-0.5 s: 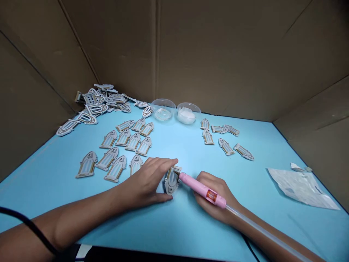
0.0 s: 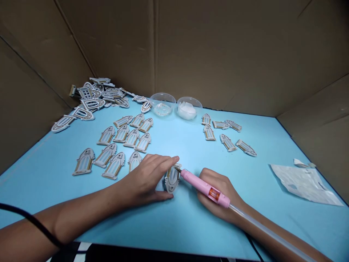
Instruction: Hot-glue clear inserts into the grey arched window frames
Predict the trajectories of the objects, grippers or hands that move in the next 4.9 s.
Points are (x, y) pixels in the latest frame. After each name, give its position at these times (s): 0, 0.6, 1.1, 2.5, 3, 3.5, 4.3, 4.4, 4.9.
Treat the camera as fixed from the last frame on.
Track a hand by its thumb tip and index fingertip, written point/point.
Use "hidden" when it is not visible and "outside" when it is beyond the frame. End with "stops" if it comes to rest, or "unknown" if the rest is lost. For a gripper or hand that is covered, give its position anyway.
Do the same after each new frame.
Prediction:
pink hot glue gun: (205, 188) (205, 189) (206, 190) (227, 164) (223, 166) (205, 184) (202, 190) stops
grey arched window frame: (172, 178) (173, 178) (173, 178) (226, 151) stops
grey arched window frame: (143, 143) (143, 143) (143, 143) (144, 140) (161, 169) (161, 174) (171, 181) stops
left hand: (172, 193)/(178, 161) (173, 193)/(179, 162) (172, 193)/(179, 161) (152, 159)/(157, 149) (157, 180)/(162, 161) (159, 186)/(169, 157) (170, 203)/(176, 164) stops
right hand: (201, 188)/(208, 196) (202, 190)/(211, 196) (202, 190)/(212, 197) (213, 168)/(217, 172) (210, 171)/(217, 176) (200, 187)/(207, 194) (200, 194)/(207, 198) stops

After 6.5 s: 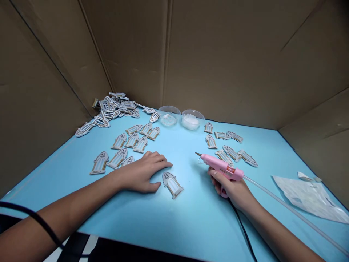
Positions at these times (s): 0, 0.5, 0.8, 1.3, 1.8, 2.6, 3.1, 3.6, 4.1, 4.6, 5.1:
pink hot glue gun: (222, 167) (222, 167) (220, 169) (218, 172) (210, 184) (204, 194) (205, 195) (205, 194) (221, 173) (223, 172) (217, 176)
grey arched window frame: (172, 185) (170, 181) (170, 181) (175, 183) (170, 179) (174, 186) (175, 186) (174, 185) (169, 187) (179, 175) (203, 151)
grey arched window frame: hidden hidden hidden hidden hidden (149, 167) (149, 167) (149, 167) (154, 168) (158, 170) (162, 172)
left hand: (160, 184)/(172, 169) (164, 191)/(168, 176) (160, 199)/(169, 174) (166, 194)/(172, 178) (167, 198)/(175, 167) (176, 205)/(182, 172) (175, 205)/(182, 172) (174, 205)/(180, 172) (172, 206)/(180, 175) (165, 191)/(169, 183) (155, 188)/(166, 158)
right hand: (208, 170)/(212, 180) (208, 171)/(210, 179) (207, 174)/(210, 182) (206, 176)/(204, 174) (202, 188)/(211, 194) (202, 194)/(211, 202) (202, 195)/(211, 202) (203, 197)/(211, 202) (209, 177)/(215, 181) (212, 175)/(221, 182) (206, 182)/(216, 187)

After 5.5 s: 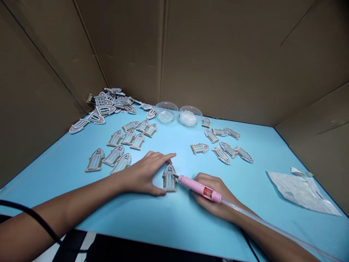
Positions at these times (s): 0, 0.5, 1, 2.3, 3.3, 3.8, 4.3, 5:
pink hot glue gun: (200, 188) (199, 192) (199, 191) (215, 169) stops
left hand: (162, 193)/(175, 156) (167, 200)/(179, 162) (167, 200)/(176, 164) (162, 174)/(175, 169) (159, 173)/(170, 169) (154, 177)/(170, 169) (159, 178)/(167, 171) (159, 180)/(161, 171)
right hand: (198, 191)/(202, 196) (197, 194)/(205, 198) (198, 195)/(206, 198) (205, 172)/(211, 177) (203, 173)/(207, 176) (204, 174)/(203, 173) (204, 174)/(201, 171) (203, 175)/(202, 174)

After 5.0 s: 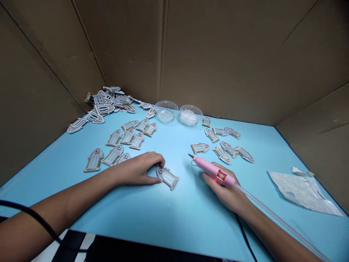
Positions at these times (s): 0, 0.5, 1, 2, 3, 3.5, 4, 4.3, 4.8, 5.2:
pink hot glue gun: (214, 171) (214, 171) (216, 173) (216, 172) (205, 186) (201, 191) (203, 191) (202, 188) (221, 170) (223, 168)
left hand: (159, 180)/(161, 171) (159, 181)/(159, 171) (158, 181)/(158, 173) (155, 190)/(162, 165) (165, 195)/(174, 156) (168, 199)/(178, 165) (168, 199)/(177, 164) (167, 198)/(174, 162) (155, 147)/(151, 153) (155, 156)/(165, 148)
right hand: (203, 175)/(203, 174) (204, 175)/(202, 174) (203, 175)/(209, 181) (203, 174)/(200, 170) (198, 185)/(207, 194) (200, 193)/(206, 197) (201, 194)/(208, 198) (199, 190)/(208, 196) (207, 174)/(214, 180) (209, 172)/(218, 179)

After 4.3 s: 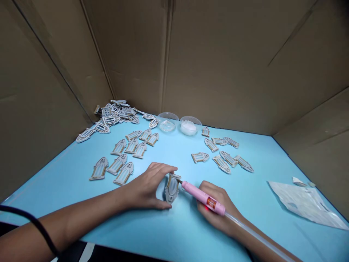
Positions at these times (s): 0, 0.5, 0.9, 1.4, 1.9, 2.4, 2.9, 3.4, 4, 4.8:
pink hot glue gun: (203, 197) (221, 179) (222, 177) (227, 175) (223, 176) (204, 196) (202, 201) (201, 202) (201, 201) (223, 176)
grey arched window frame: (172, 188) (171, 191) (171, 191) (196, 168) (206, 164) stops
grey arched window frame: (140, 150) (140, 150) (140, 150) (140, 150) (160, 178) (169, 186) (173, 189) (173, 189) (172, 189) (169, 193)
left hand: (169, 207)/(175, 171) (158, 156)/(154, 161) (158, 164)/(167, 157) (160, 180)/(166, 168) (159, 189)/(166, 172) (164, 204)/(173, 173) (171, 211)/(178, 177) (172, 212)/(178, 178) (171, 211)/(177, 177) (159, 164)/(160, 168)
right hand: (200, 199)/(209, 205) (208, 182)/(215, 189) (210, 181)/(218, 188) (211, 179)/(216, 184) (209, 180)/(211, 184) (200, 199)/(206, 206) (200, 205)/(206, 208) (199, 204)/(206, 208) (200, 205)/(206, 208) (209, 179)/(207, 179)

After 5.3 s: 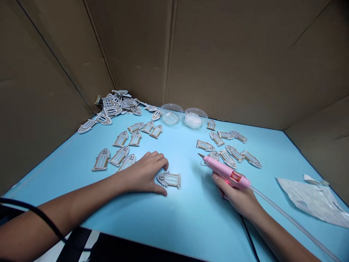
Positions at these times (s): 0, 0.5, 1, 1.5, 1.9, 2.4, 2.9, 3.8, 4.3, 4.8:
pink hot glue gun: (227, 172) (217, 181) (205, 192) (207, 194) (208, 195) (234, 176) (232, 175) (209, 190) (239, 180) (244, 171)
grey arched window frame: (170, 180) (167, 177) (175, 183) (176, 184) (175, 184) (170, 183) (200, 153) stops
grey arched window frame: (156, 131) (156, 131) (156, 131) (156, 131) (156, 131) (156, 131) (156, 131) (175, 180) (172, 178) (172, 178)
grey arched window frame: (148, 127) (148, 127) (148, 127) (148, 127) (148, 127) (148, 127) (148, 127) (155, 156) (161, 179) (161, 178)
left hand: (166, 194)/(167, 174) (158, 196)/(172, 165) (177, 206)/(182, 171) (178, 208)/(183, 173) (178, 206)/(182, 174) (168, 201)/(176, 168) (159, 159)/(166, 149) (169, 194)/(182, 165) (167, 194)/(170, 179) (168, 195)/(173, 171)

